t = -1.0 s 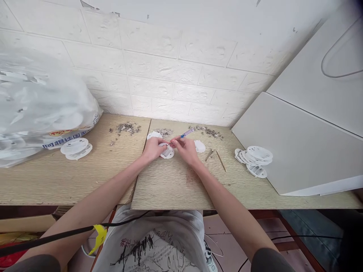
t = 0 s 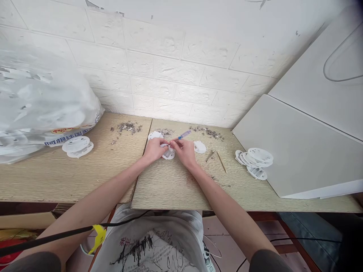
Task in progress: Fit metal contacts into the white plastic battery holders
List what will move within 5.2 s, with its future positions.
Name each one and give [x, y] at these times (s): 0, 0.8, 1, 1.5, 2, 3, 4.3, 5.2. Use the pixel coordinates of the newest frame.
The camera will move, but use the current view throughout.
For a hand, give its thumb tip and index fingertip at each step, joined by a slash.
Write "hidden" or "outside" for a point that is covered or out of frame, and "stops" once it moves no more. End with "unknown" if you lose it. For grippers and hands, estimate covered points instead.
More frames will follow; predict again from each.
small purple-handled screwdriver: [181, 138] [181, 137] [180, 139] [179, 140] [178, 141] [179, 150] [177, 150] [180, 147]
left hand: [167, 147]/[169, 144] [167, 147]/[169, 144] [167, 147]/[170, 144] [167, 148]/[170, 145] [167, 147]/[171, 145] [168, 141]/[170, 140] [169, 141]/[170, 140] [175, 142]/[173, 140]

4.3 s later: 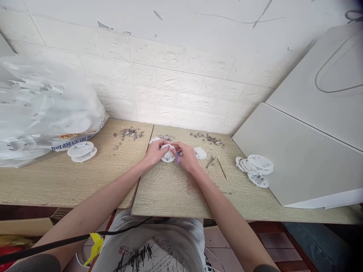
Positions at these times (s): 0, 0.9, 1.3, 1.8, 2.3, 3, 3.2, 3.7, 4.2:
round white plastic battery holder: [168, 153] [171, 153] [176, 147] [171, 146] [170, 146] [167, 144] stops
small purple-handled screwdriver: [178, 156] [181, 153] [186, 150] [198, 145] [193, 145] [191, 138] stops
left hand: [170, 147]/[171, 146] [175, 148]/[174, 146] [176, 146]/[177, 141] [169, 138]/[172, 140] [168, 137]/[172, 140] stops
right hand: [173, 150]/[169, 146] [176, 147]/[173, 146] [180, 144]/[179, 140] [195, 132]/[182, 145] [179, 144]/[180, 140] [180, 140]/[178, 143] stops

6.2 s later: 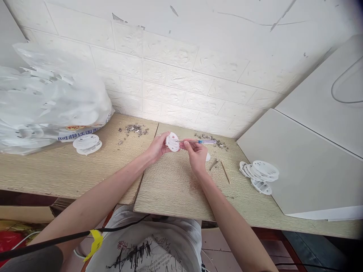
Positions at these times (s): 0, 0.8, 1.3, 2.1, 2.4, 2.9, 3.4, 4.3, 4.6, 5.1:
round white plastic battery holder: [172, 142] [173, 145] [174, 142] [175, 147] [177, 148] [168, 174] [168, 177] [176, 166] [177, 160] [177, 151]
small purple-handled screwdriver: [200, 141] [197, 144] [203, 139] [185, 159] [204, 151] [214, 148] [209, 148] [214, 148] [215, 147] [207, 144]
left hand: [170, 132]/[175, 137] [174, 134]/[177, 142] [173, 133]/[176, 137] [175, 144]/[177, 145] [176, 144]/[178, 145] [172, 169]/[176, 169] [171, 170]/[175, 173] [178, 163]/[178, 160] [179, 158]/[180, 157] [177, 149]/[178, 151]
right hand: [184, 141]/[183, 141] [182, 144]/[180, 145] [189, 139]/[187, 141] [178, 148]/[176, 150] [199, 136]/[191, 141] [211, 133]/[201, 138] [204, 133]/[195, 139] [218, 150]/[214, 145] [217, 150]/[213, 147] [203, 142]/[201, 142]

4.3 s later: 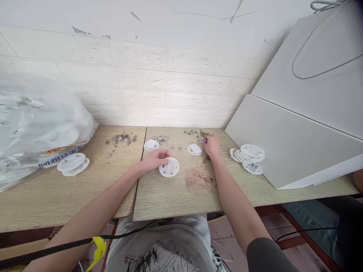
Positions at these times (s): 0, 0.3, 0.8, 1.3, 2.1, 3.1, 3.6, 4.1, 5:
round white plastic battery holder: [169, 167] [169, 161] [168, 153] [165, 149] [166, 152] [165, 152] [166, 155] [168, 157] [167, 158]
small purple-handled screwdriver: [204, 141] [205, 141] [196, 139] [188, 145] [179, 151] [177, 151] [182, 148] [177, 154] [177, 151]
left hand: [170, 164]/[171, 161] [170, 159]/[171, 158] [167, 151]/[169, 152] [163, 148]/[167, 146] [164, 150]/[168, 149] [163, 151]/[167, 150] [165, 150]/[168, 146] [167, 152]/[169, 152] [171, 150]/[169, 151]
right hand: [208, 143]/[204, 139] [208, 143]/[203, 141] [192, 139]/[190, 138] [173, 146]/[172, 143] [167, 149]/[168, 149] [168, 149]/[168, 151] [172, 144]/[172, 146] [170, 148]/[168, 150] [168, 150]/[169, 150]

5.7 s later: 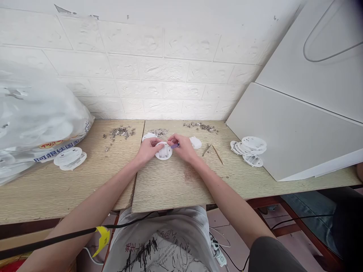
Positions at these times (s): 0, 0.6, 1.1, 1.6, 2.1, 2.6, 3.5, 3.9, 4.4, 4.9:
round white plastic battery holder: [163, 151] [164, 149] [165, 149] [164, 147] [163, 147] [163, 147] [163, 146] [164, 148] [164, 142] [165, 142]
small purple-handled screwdriver: [175, 145] [190, 137] [186, 137] [181, 131] [180, 135] [178, 138] [176, 139] [180, 136] [181, 140] [180, 146]
left hand: [167, 145]/[165, 144] [170, 156]/[168, 137] [171, 159]/[168, 136] [171, 152]/[169, 143] [171, 152]/[169, 142] [171, 151]/[169, 143] [171, 150]/[169, 144] [171, 152]/[170, 143] [170, 150]/[168, 130] [166, 141]/[164, 136]
right hand: [168, 143]/[168, 143] [187, 126]/[177, 139] [170, 138]/[173, 134] [169, 136]/[171, 137] [170, 141]/[171, 140] [168, 143]/[167, 143] [169, 144]/[166, 144] [169, 143]/[168, 142] [173, 136]/[170, 137] [170, 138]/[172, 141]

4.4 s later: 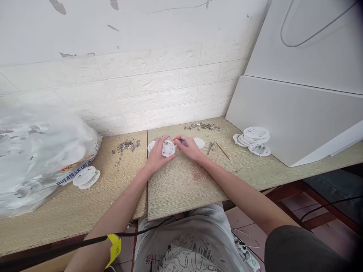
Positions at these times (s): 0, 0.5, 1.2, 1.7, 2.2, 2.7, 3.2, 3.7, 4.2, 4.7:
round white plastic battery holder: [168, 148] [169, 147] [171, 156] [173, 162] [173, 161] [173, 161] [170, 158] [171, 146] [169, 144] [173, 205]
small purple-handled screwdriver: [184, 143] [184, 149] [182, 153] [180, 154] [179, 152] [179, 152] [180, 152] [187, 141] [191, 140] [185, 151]
left hand: [175, 155]/[170, 136] [170, 146]/[167, 142] [170, 149]/[169, 150] [171, 156]/[170, 159] [172, 155]/[170, 159] [172, 155]/[170, 157] [170, 154]/[167, 152] [167, 141]/[170, 141] [164, 139]/[168, 139] [155, 146]/[155, 140]
right hand: [175, 141]/[173, 142] [173, 143]/[175, 145] [174, 150]/[171, 147] [177, 156]/[173, 156] [177, 155]/[173, 156] [176, 154]/[173, 155] [173, 152]/[170, 150] [174, 141]/[174, 141] [180, 131]/[177, 141] [173, 142]/[169, 147]

